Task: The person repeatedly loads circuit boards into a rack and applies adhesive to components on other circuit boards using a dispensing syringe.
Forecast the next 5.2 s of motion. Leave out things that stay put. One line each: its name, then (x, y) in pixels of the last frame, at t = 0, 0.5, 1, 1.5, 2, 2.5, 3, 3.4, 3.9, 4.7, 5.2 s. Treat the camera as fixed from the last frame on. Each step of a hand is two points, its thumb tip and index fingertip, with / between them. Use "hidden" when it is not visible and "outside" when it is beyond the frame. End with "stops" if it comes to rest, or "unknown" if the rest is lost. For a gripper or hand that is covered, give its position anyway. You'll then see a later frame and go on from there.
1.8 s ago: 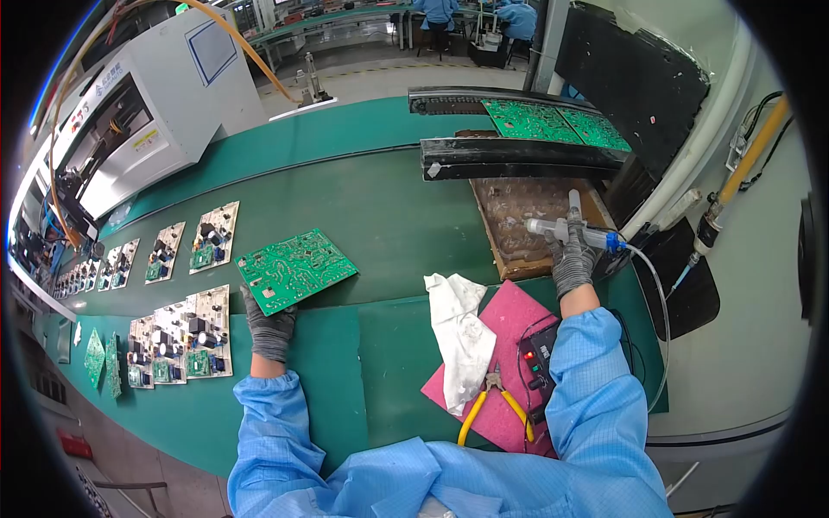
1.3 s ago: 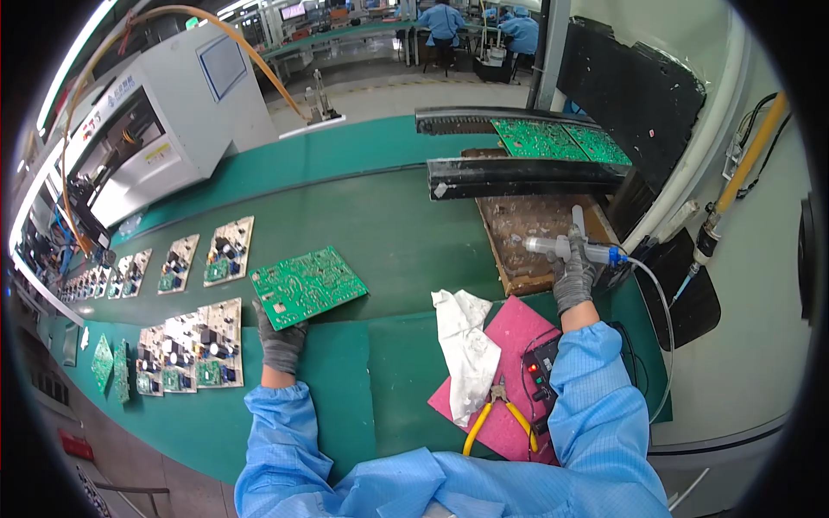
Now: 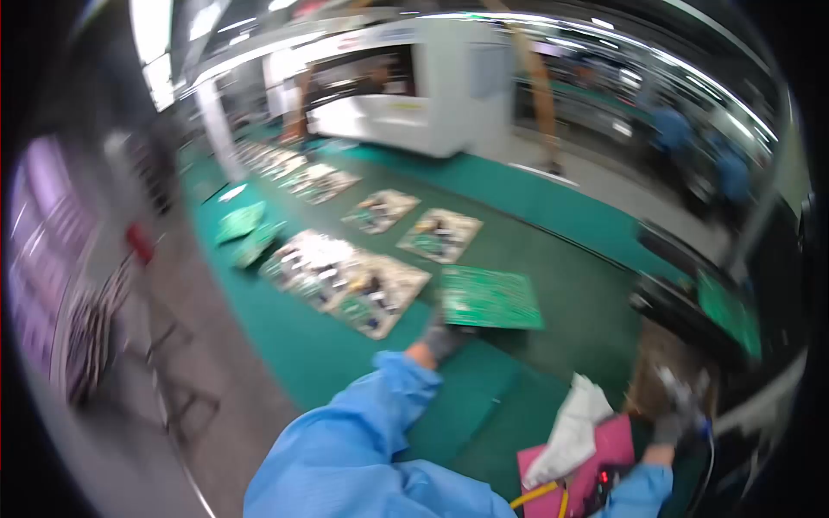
adhesive dispensing syringe: (683, 399) (683, 400) (684, 397) (682, 397) (683, 397) (683, 398) (683, 396) (666, 388) (636, 387) stops
green and cream circuit board: (491, 298) (664, 240) (686, 263) (686, 266) (682, 265) (676, 277) stops
green and cream circuit board: (439, 236) (439, 236) (439, 236) (439, 236) (439, 236) (439, 236) (467, 245) (556, 329) (564, 386) stops
left hand: (453, 304)/(466, 304) (609, 235)/(615, 225) (632, 231)/(652, 245) (637, 236)/(653, 253) (635, 240)/(653, 259) (535, 264)/(528, 250) (443, 269)/(451, 251) (544, 376)/(553, 340) (549, 442)/(555, 407) stops
right hand: (690, 386)/(692, 378) (691, 391)/(691, 395) (693, 389)/(692, 392) (693, 388)/(691, 392) (694, 389)/(692, 390) (698, 389)/(694, 386) (696, 387)/(694, 386) (678, 386)/(677, 381) (635, 376)/(640, 372) (627, 375)/(633, 372) (627, 376)/(634, 373)

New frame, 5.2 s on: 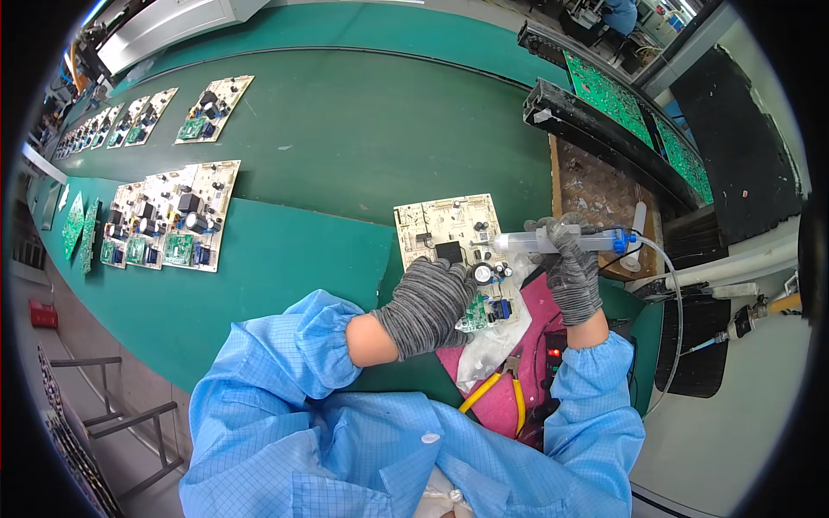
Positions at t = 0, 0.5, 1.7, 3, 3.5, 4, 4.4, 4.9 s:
adhesive dispensing syringe: (562, 241) (565, 240) (649, 253) (643, 247) stops
green and cream circuit board: (460, 262) (461, 261) (425, 168) (577, 63) (582, 68) (590, 76) (599, 82) (600, 87)
left hand: (466, 336)/(460, 289) (467, 336)/(462, 285) (326, 150)/(355, 146) (503, 31)/(533, 45) (508, 34)/(537, 50) (517, 44)/(542, 58) (519, 44)/(547, 65) (385, 35)/(410, 67)
right hand: (554, 228)/(562, 220) (556, 226)/(562, 218) (661, 233)/(658, 235) (652, 231)/(649, 232) (654, 229)/(650, 232) (653, 231)/(648, 232) (656, 230)/(651, 230) (649, 230)/(653, 227)

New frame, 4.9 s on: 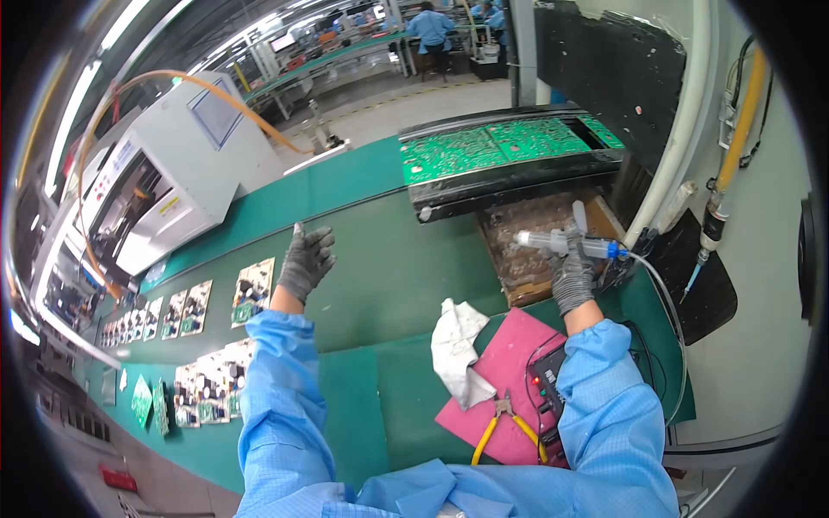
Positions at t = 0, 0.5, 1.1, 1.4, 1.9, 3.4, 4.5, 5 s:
adhesive dispensing syringe: (569, 243) (567, 245) (576, 241) (573, 244) (570, 247) (469, 300) (462, 306) (464, 305)
green and cream circuit board: (253, 291) (253, 291) (253, 291) (253, 291) (260, 290) (401, 357) stops
left hand: (299, 223)/(329, 231) (248, 378)/(242, 368) (258, 421)/(232, 385) (240, 370)/(218, 344) (253, 320)/(255, 299) (445, 400)/(422, 372) stops
right hand: (565, 229)/(576, 220) (565, 228)/(575, 215) (572, 225)/(576, 211) (576, 225)/(578, 214) (574, 227)/(575, 224) (457, 296)/(466, 283) (448, 302)/(456, 290) (450, 302)/(457, 287)

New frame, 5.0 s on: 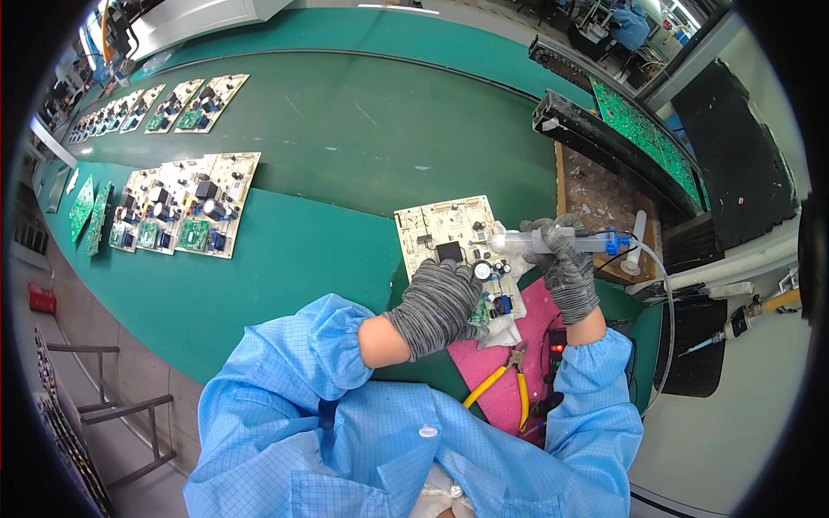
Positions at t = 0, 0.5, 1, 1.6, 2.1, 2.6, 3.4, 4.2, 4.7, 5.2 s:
adhesive dispensing syringe: (558, 242) (620, 236) (638, 245) (640, 247) (642, 247) (638, 247) (631, 238) (625, 231) (632, 248) (628, 242)
green and cream circuit board: (459, 260) (483, 272) (487, 221) (345, 178) (349, 179) (394, 79) (390, 130) (406, 132) (417, 134) (416, 139)
left hand: (483, 333)/(466, 286) (485, 337)/(482, 288) (460, 259)/(450, 231) (278, 158)/(304, 157) (275, 160)/(308, 161) (290, 73)/(339, 68) (317, 136)/(349, 124) (343, 143)/(366, 133) (352, 126)/(380, 116) (355, 129)/(383, 118)
right hand: (549, 231)/(556, 219) (639, 231)/(627, 223) (648, 233)/(643, 233) (641, 229)/(650, 231) (641, 231)/(654, 230) (645, 231)/(649, 237) (648, 238)/(642, 226) (627, 231)/(628, 212) (659, 253)/(648, 239) (652, 250)/(641, 233)

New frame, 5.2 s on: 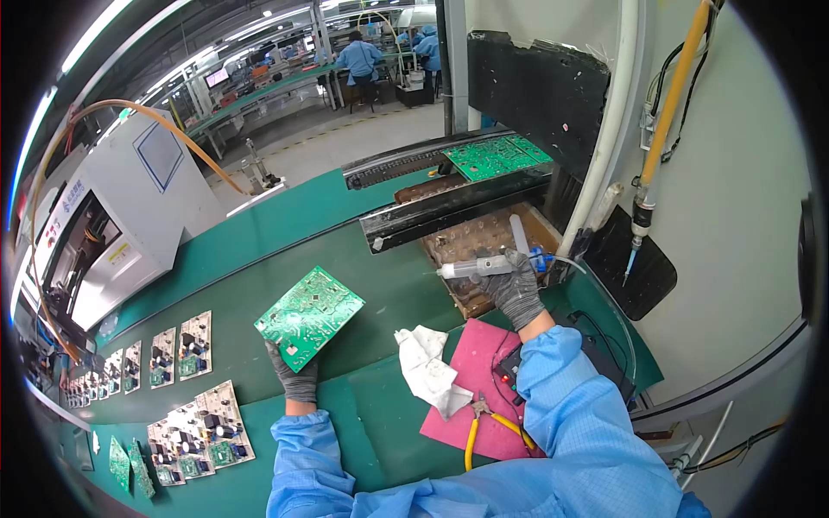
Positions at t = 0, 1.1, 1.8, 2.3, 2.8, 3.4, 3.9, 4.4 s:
adhesive dispensing syringe: (491, 265) (485, 264) (486, 263) (484, 263) (487, 264) (488, 260) (495, 260) (468, 275)
green and cream circuit board: (308, 317) (273, 266) (392, 169) (401, 178) (400, 179) (420, 181) stops
green and cream circuit board: (196, 344) (196, 344) (196, 344) (196, 344) (196, 344) (196, 344) (232, 330) (379, 369)
left hand: (267, 340)/(279, 319) (233, 301)/(251, 278) (345, 176)/(364, 178) (359, 180)/(382, 184) (351, 188)/(387, 200) (207, 373)/(200, 347) (240, 362)/(232, 338) (416, 409)/(399, 374)
right hand: (512, 254)/(499, 248) (499, 257)/(493, 252) (498, 253)/(490, 250) (497, 254)/(489, 250) (500, 255)/(490, 251) (500, 256)/(489, 252) (511, 249)/(502, 252) (482, 261)/(472, 261)

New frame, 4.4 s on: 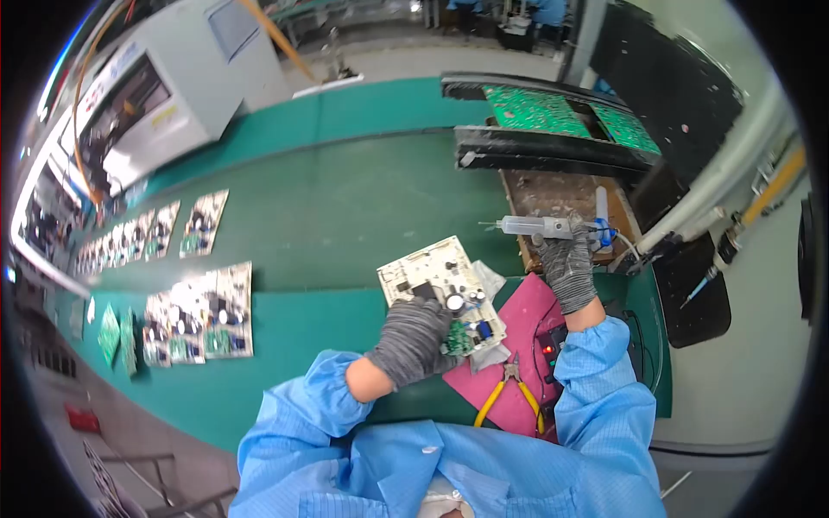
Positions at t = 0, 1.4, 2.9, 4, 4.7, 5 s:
adhesive dispensing syringe: (553, 228) (508, 253) (517, 249) (581, 230) stops
green and cream circuit board: (440, 298) (419, 302) (425, 303) (415, 77) (507, 100) (508, 105)
left hand: (453, 353)/(449, 309) (454, 362)/(446, 325) (455, 362)/(448, 324) (356, 93)/(376, 82) (454, 97)/(472, 106) (453, 104)/(470, 111)
right hand: (574, 220)/(561, 216) (499, 255)/(509, 238) (517, 240)/(510, 237) (598, 223)/(590, 219) stops

